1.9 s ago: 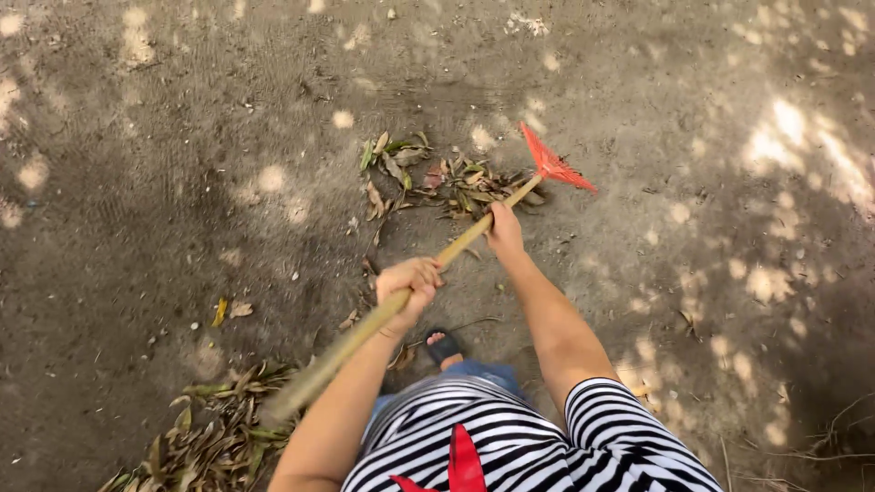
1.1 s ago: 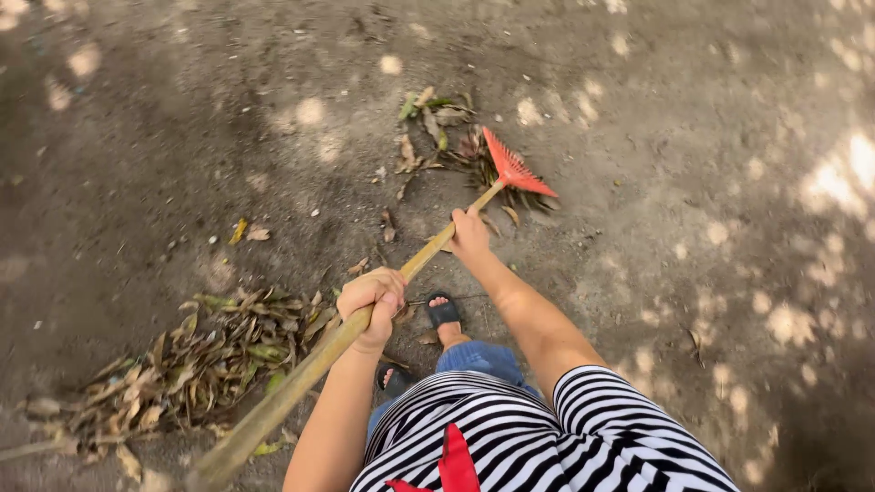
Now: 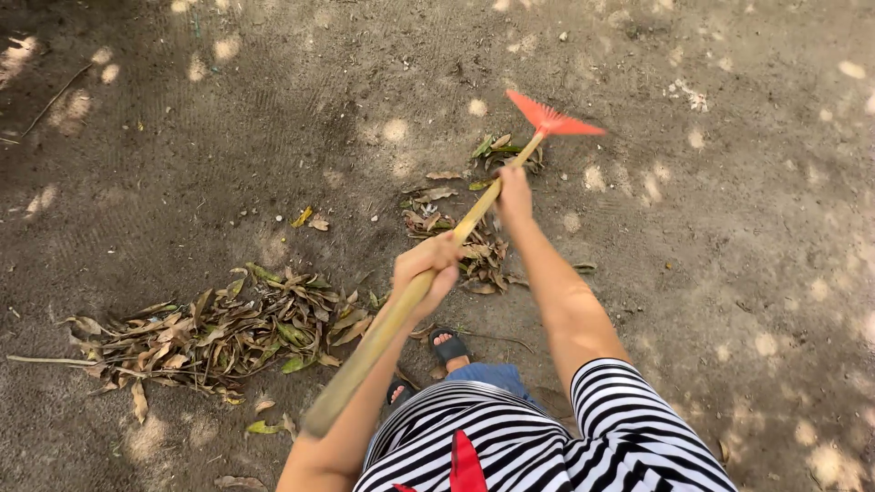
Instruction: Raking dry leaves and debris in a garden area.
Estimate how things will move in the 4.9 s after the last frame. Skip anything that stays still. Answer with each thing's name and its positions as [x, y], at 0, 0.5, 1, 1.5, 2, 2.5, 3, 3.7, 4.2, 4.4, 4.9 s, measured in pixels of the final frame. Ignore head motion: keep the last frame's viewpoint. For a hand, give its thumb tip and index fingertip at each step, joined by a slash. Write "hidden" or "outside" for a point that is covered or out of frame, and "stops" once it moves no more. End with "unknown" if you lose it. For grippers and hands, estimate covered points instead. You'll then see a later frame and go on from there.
red rake with wooden handle: [481, 208] [479, 216] [468, 249] [405, 304] [386, 351] [536, 312] [488, 317] [323, 430] [308, 395] [308, 380] [293, 404]
small pile of dry leaves: [458, 235] [458, 235] [470, 235] [486, 283] [445, 347] [465, 304] [465, 304] [334, 421] hidden hidden hidden
left hand: [455, 264]/[447, 268] [476, 275]/[472, 280] [461, 322]/[448, 331] [371, 399]/[359, 416] outside [525, 399]/[515, 403] [472, 412]/[465, 413] outside outside outside outside
right hand: [494, 189]/[497, 173] [477, 208]/[480, 186] [474, 236]/[472, 214] [409, 268]/[419, 261] [385, 297]/[403, 298] [533, 276]/[544, 274] [482, 283]/[493, 283] [337, 365]/[352, 358] [331, 328]/[335, 316] [331, 311]/[340, 307] [336, 351]/[330, 340]

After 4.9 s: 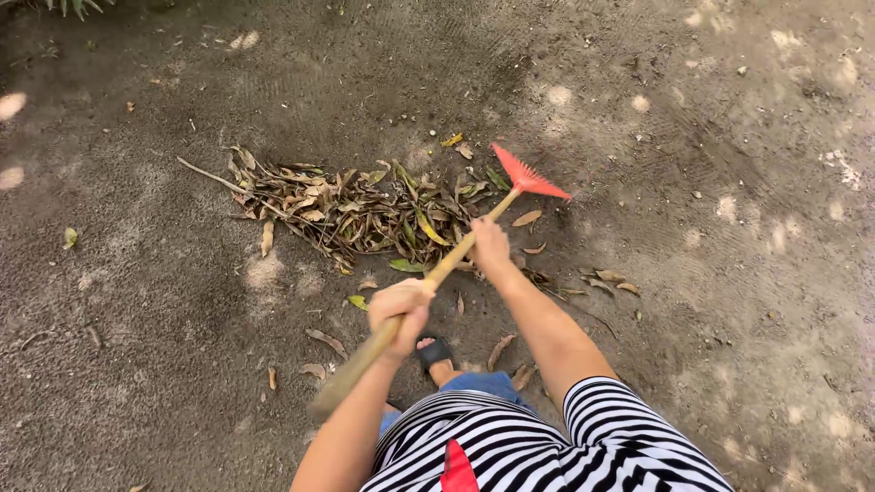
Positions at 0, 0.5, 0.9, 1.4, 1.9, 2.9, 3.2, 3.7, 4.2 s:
red rake with wooden handle: [462, 247] [401, 254] [376, 275] [447, 226] [442, 235] [342, 271] [311, 289] [451, 235] [596, 231]
large pile of dry leaves: [362, 212] [426, 192] [440, 215] [403, 214] [403, 214] [444, 212] [428, 229] [430, 211] [430, 211]
long thin stick: [228, 184] [228, 184] [228, 184] [228, 184] [228, 184] [228, 184] [239, 127] [576, 68] [576, 68]
left hand: [428, 308]/[419, 315] [319, 317]/[307, 334] [234, 376]/[227, 392] [410, 301]/[399, 308] [405, 287]/[396, 295] [180, 361]/[183, 377] [57, 443]/[80, 448] [370, 274]/[361, 291] [571, 254]/[559, 261]
right hand: [475, 245]/[476, 233] [409, 254]/[414, 240] [390, 268]/[390, 258] [458, 212]/[461, 209] [455, 234]/[454, 222] [363, 270]/[363, 264] [343, 282]/[338, 273] [462, 234]/[462, 223] [591, 227]/[595, 220]

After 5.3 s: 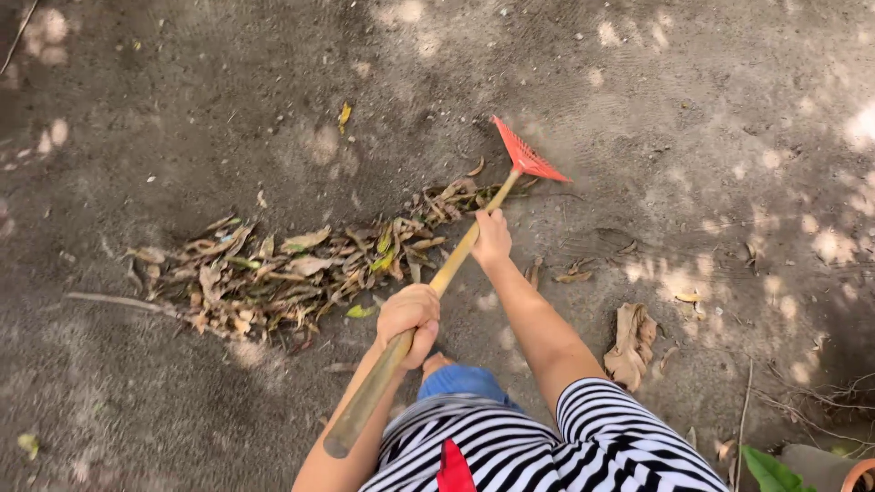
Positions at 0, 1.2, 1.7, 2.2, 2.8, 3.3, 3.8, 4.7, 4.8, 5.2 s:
red rake with wooden handle: [466, 245] [372, 332] [363, 338] [362, 308] [369, 234] [367, 264] [389, 317] [322, 252] [305, 228] [308, 235]
large pile of dry leaves: [294, 273] [321, 255] [284, 250] [286, 312] [286, 312] [314, 268] [309, 248] [344, 245] [344, 245] [340, 224]
left hand: [433, 319]/[429, 323] outside outside [311, 483]/outside [379, 235]/[386, 256] [404, 292]/[391, 287] [435, 326]/[421, 330] [373, 266]/[357, 267] [353, 261]/[339, 245] [345, 267]/[343, 249]
right hand: [474, 234]/[478, 215] [380, 301]/[384, 289] [374, 299]/[376, 290] [374, 264]/[378, 251] [372, 325]/[381, 278] [334, 402]/[359, 404] outside [334, 437]/[336, 436] [310, 384]/[316, 384] [308, 388]/[315, 390]

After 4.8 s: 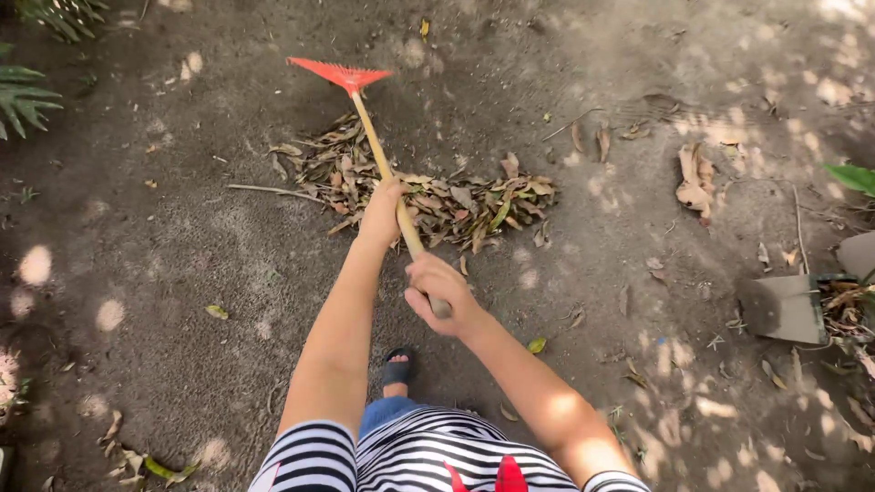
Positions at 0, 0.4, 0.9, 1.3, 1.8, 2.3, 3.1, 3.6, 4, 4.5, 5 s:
red rake with wooden handle: [387, 174] [385, 186] [426, 218] [482, 252] [493, 252] [384, 181] [348, 206] [383, 231] [395, 244] [471, 180] [496, 127]
large pile of dry leaves: [410, 198] [405, 183] [438, 192] [469, 188] [450, 204] [429, 227] [429, 227] [427, 216] [403, 199] [410, 189] [410, 189]
long thin stick: [278, 190] [278, 190] [278, 190] [321, 199] [314, 192] [264, 161] stops
left hand: [418, 215]/[406, 201] [407, 227]/[405, 210] [461, 247]/[454, 243] [519, 269]/[502, 268] [536, 265]/[517, 272] [417, 200]/[409, 198] [393, 229]/[388, 227] [434, 246]/[428, 245] [454, 253]/[452, 250] [503, 212]/[498, 203] [513, 177]/[506, 164]
right hand: [412, 294]/[418, 291] [409, 299]/[416, 301] [492, 371]/[505, 370] [615, 474]/[623, 459] outside [449, 354]/[461, 355] [392, 338]/[409, 338] [452, 394]/[476, 394] [495, 467]/[518, 456] [500, 403]/[530, 405] [513, 263]/[528, 268]

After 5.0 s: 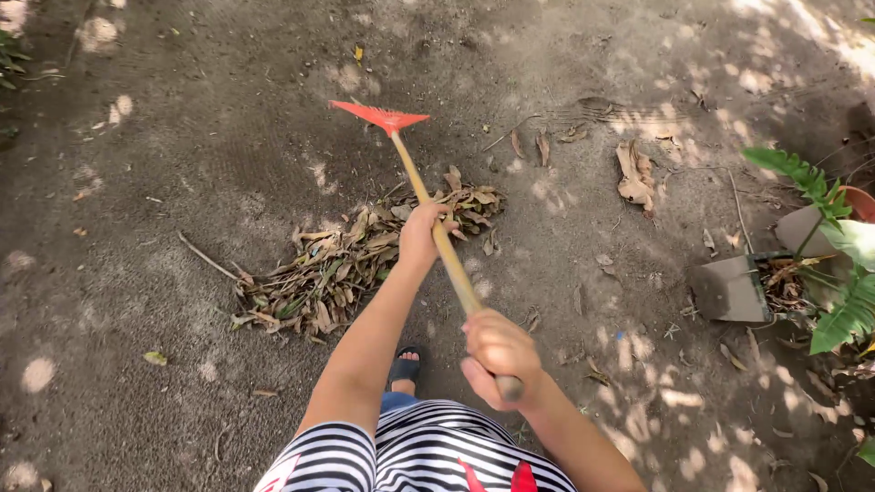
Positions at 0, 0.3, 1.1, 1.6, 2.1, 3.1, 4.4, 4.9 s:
red rake with wooden handle: [424, 198] [405, 199] [402, 210] [501, 166] [655, 137] outside outside [711, 26]
large pile of dry leaves: [362, 260] [362, 260] [343, 210] [388, 181] [388, 209] stops
left hand: [455, 225]/[445, 214] [434, 231]/[425, 221] [431, 234]/[422, 240] [504, 199]/[493, 204] [638, 196]/[631, 188] [702, 62]/[708, 52] [744, 58]/[754, 46] [673, 93]/[682, 76]
right hand: [466, 361]/[482, 367] [427, 343]/[453, 348] [434, 371]/[469, 369] [532, 348]/[578, 354] [652, 308]/[700, 321] [703, 83]/[729, 96] [726, 27]/[738, 35] [691, 55]/[704, 58]

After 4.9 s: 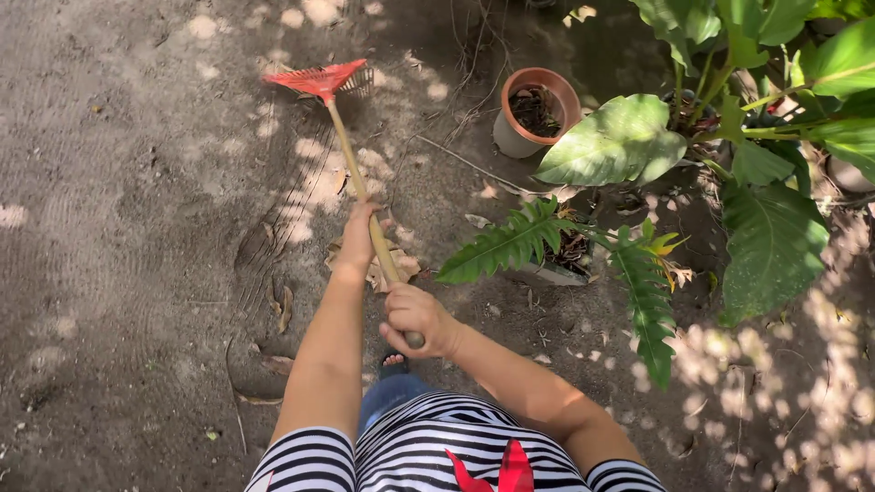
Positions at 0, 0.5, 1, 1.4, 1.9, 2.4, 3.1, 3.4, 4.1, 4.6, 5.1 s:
red rake with wooden handle: [362, 193] [358, 219] [380, 309] [401, 404] outside outside outside outside outside outside outside
large brown dry leaf: [379, 265] [379, 265] [379, 265] [379, 265] [362, 359] outside outside outside outside outside outside
left hand: [386, 224]/[378, 208] [387, 242]/[376, 241] [409, 305]/[398, 309] [430, 382]/[419, 386] [449, 473]/[437, 481] outside outside/[336, 479] outside outside outside outside
right hand: [385, 325]/[401, 326] [395, 363]/[416, 361] outside outside outside outside outside outside outside outside outside

